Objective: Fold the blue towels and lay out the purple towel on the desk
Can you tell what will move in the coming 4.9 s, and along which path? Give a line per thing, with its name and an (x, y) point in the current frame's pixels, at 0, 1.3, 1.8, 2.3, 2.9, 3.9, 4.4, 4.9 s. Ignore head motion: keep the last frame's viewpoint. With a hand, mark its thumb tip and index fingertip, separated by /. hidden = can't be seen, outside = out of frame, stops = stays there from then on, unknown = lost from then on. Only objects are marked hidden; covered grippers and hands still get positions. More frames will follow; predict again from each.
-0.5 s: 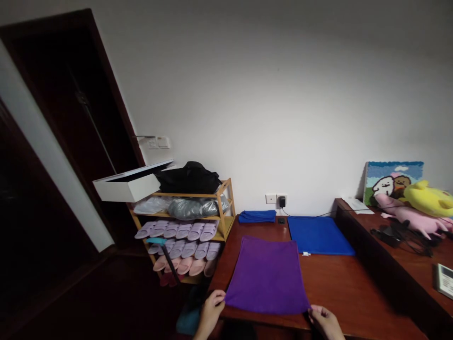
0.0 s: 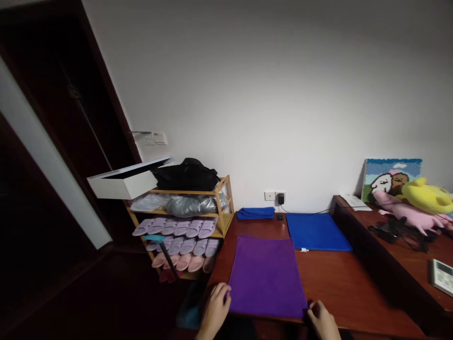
purple towel: (267, 273) (264, 271) (264, 266) (262, 265) (261, 261) (252, 262) stops
left hand: (228, 293)/(233, 292) (247, 272)/(246, 259) (251, 256)/(250, 247) (257, 249)/(255, 240) (255, 245)/(257, 235) (225, 279)/(220, 268) (240, 278)/(240, 263) unknown
right hand: (308, 308)/(310, 310) (282, 275)/(286, 265) (275, 255)/(279, 247) (269, 249)/(270, 240) (267, 246)/(270, 237) (261, 261)/(263, 250) (267, 270)/(271, 258) (272, 251)/(277, 243)

